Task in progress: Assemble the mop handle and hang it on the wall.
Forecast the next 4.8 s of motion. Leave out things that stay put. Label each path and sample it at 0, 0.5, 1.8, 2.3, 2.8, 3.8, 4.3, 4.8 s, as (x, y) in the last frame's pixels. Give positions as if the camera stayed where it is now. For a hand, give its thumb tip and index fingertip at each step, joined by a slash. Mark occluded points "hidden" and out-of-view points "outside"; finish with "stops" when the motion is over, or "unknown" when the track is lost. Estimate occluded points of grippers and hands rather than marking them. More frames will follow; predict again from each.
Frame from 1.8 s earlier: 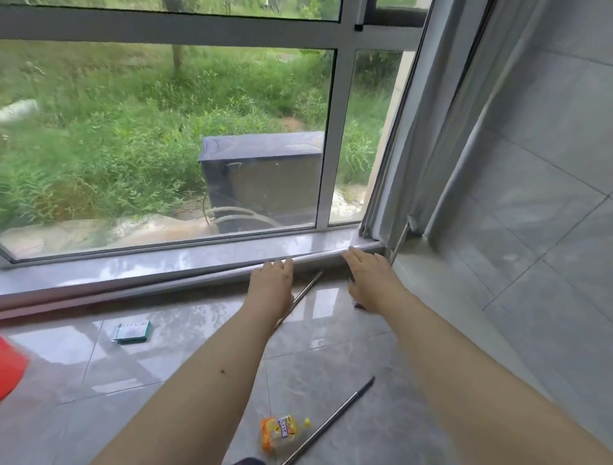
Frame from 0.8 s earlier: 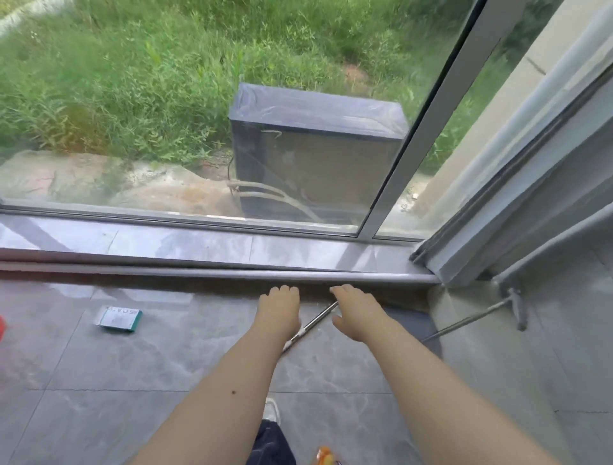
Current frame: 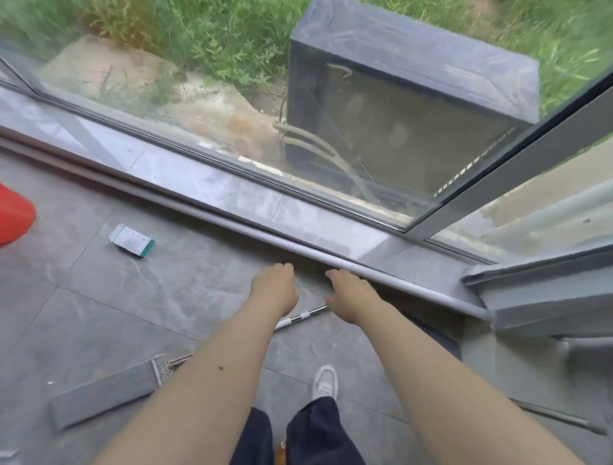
left hand: (291, 284)/(285, 273) (286, 310)/(283, 302) (300, 317)/(299, 312) (297, 321)/(298, 314) (286, 318)/(293, 309) outside unknown
right hand: (329, 294)/(328, 271) (315, 313)/(313, 300) (316, 313)/(316, 305) (318, 315)/(316, 310) (330, 299)/(326, 295) outside unknown

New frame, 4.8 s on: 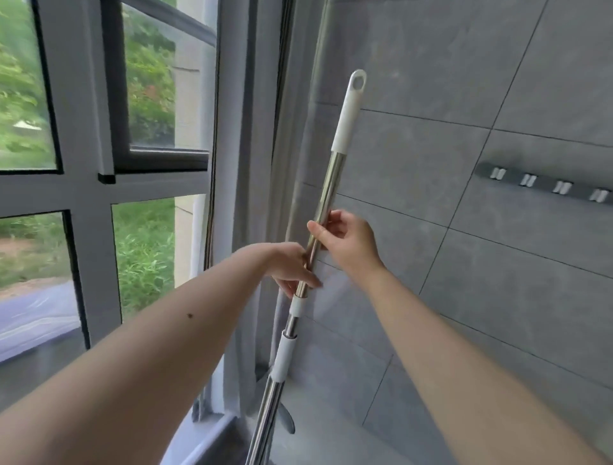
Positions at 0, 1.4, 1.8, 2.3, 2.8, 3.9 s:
flat mop with steel and white handle: (284, 358) (476, 303) (472, 275) (461, 256) stops
left hand: (322, 284)/(309, 282) (524, 226)/(507, 230) (512, 213)/(501, 216) (496, 198)/(485, 201) (488, 195)/(475, 196) (468, 222)/(467, 212)
right hand: (306, 223)/(313, 227) (531, 169)/(530, 175) (524, 163)/(528, 165) (510, 158)/(513, 163) (501, 159)/(503, 164) (512, 210)/(513, 182)

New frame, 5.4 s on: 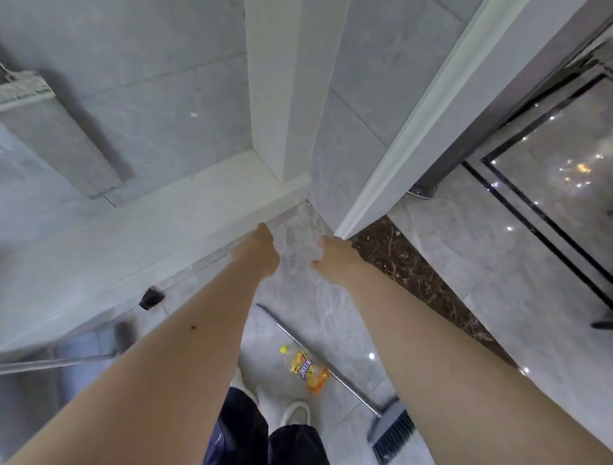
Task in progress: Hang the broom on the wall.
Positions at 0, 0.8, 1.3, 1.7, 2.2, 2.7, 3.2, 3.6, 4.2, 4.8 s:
grey broom with black bristles: (335, 374) (335, 374) (335, 374) (316, 339) (320, 335) (357, 288) (333, 176) (234, 32) outside hidden
left hand: (263, 250)/(264, 234) (290, 330)/(293, 323) (294, 339)/(294, 334) unknown
right hand: (310, 257)/(320, 242) (320, 341)/(321, 333) (315, 351)/(314, 346) (312, 349)/(310, 342) (312, 349)/(312, 342) (322, 304)/(321, 296) (311, 198)/(313, 196) (246, 73)/(252, 74) outside unknown

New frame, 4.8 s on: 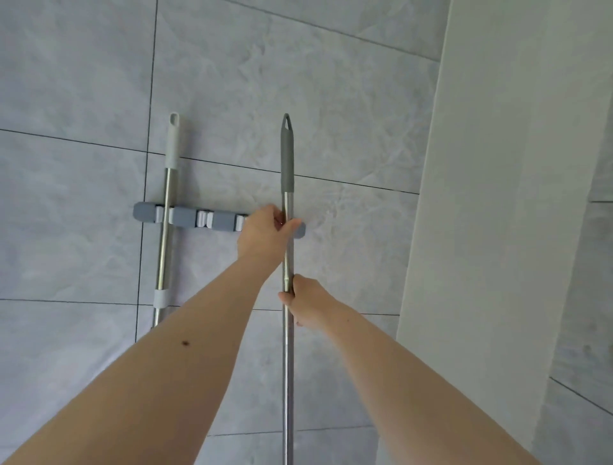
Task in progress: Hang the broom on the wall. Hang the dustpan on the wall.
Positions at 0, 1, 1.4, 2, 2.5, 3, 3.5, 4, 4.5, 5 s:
grey broom with black bristles: (288, 326) (272, 287) (270, 287) (267, 295) (279, 287) (279, 287) hidden hidden hidden hidden
left hand: (298, 218)/(282, 224) (285, 199)/(276, 200) (287, 201)/(278, 201) (241, 232)/(253, 224) (100, 455)/(132, 419) outside unknown
right hand: (279, 291)/(288, 294) (271, 255)/(274, 264) (271, 256)/(277, 262) (267, 308)/(269, 313) (176, 434)/(186, 429) outside unknown

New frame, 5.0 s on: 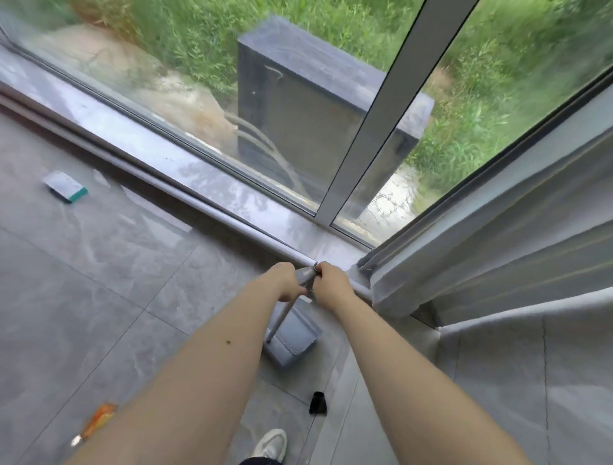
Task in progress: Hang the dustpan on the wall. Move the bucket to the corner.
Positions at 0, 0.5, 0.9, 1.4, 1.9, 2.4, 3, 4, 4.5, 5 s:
grey long-handled dustpan: (284, 326) (197, 273) (114, 246) (12, 222) outside outside outside outside outside outside
left hand: (304, 289)/(290, 284) (146, 219)/(138, 214) outside outside outside outside outside outside outside outside
right hand: (320, 279)/(311, 272) (166, 209)/(161, 196) (10, 137)/outside outside outside outside outside outside outside outside

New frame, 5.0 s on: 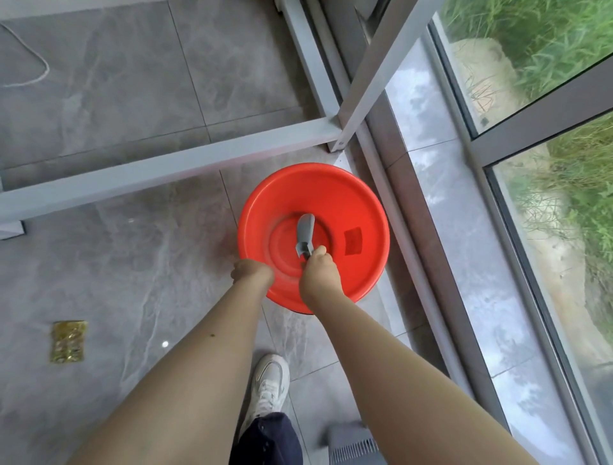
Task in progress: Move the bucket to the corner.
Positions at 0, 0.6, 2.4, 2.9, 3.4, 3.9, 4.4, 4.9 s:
grey long-handled dustpan: (306, 244) (340, 280) hidden hidden hidden hidden hidden outside
red plastic bucket: (312, 237) (287, 281) outside outside outside outside outside outside
left hand: (256, 272)/(243, 270) (289, 285)/(278, 298) unknown
right hand: (312, 264)/(313, 259) (341, 308)/(345, 300) unknown

